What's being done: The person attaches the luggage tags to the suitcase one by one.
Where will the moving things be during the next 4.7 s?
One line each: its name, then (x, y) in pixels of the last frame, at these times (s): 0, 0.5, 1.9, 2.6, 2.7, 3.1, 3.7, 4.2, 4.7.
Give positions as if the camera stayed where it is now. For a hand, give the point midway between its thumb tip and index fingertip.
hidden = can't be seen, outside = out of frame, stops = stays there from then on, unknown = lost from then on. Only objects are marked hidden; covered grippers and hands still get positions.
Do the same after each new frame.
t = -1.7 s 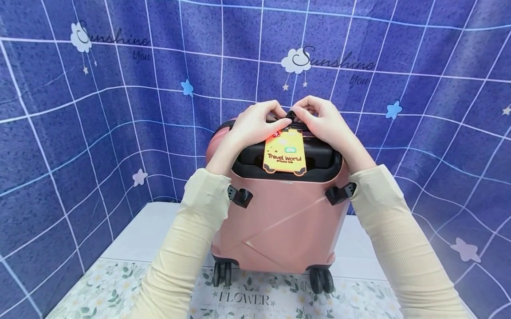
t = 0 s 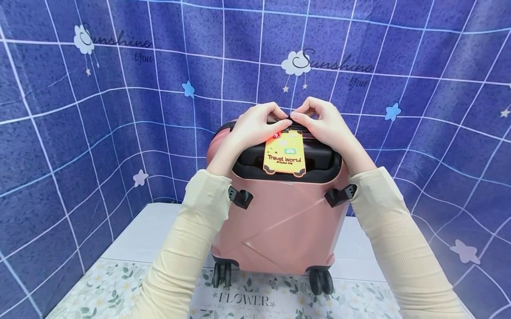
left hand: (283, 121) (283, 121) (283, 121) (283, 122) (283, 122) (283, 123) (283, 123) (277, 119) (265, 134)
right hand: (288, 116) (286, 113) (294, 107) (292, 111) (293, 111) (288, 113) stops

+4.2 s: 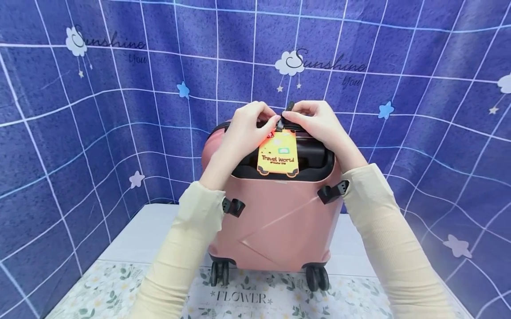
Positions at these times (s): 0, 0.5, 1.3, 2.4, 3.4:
left hand: (271, 119) (258, 134) (260, 161) stops

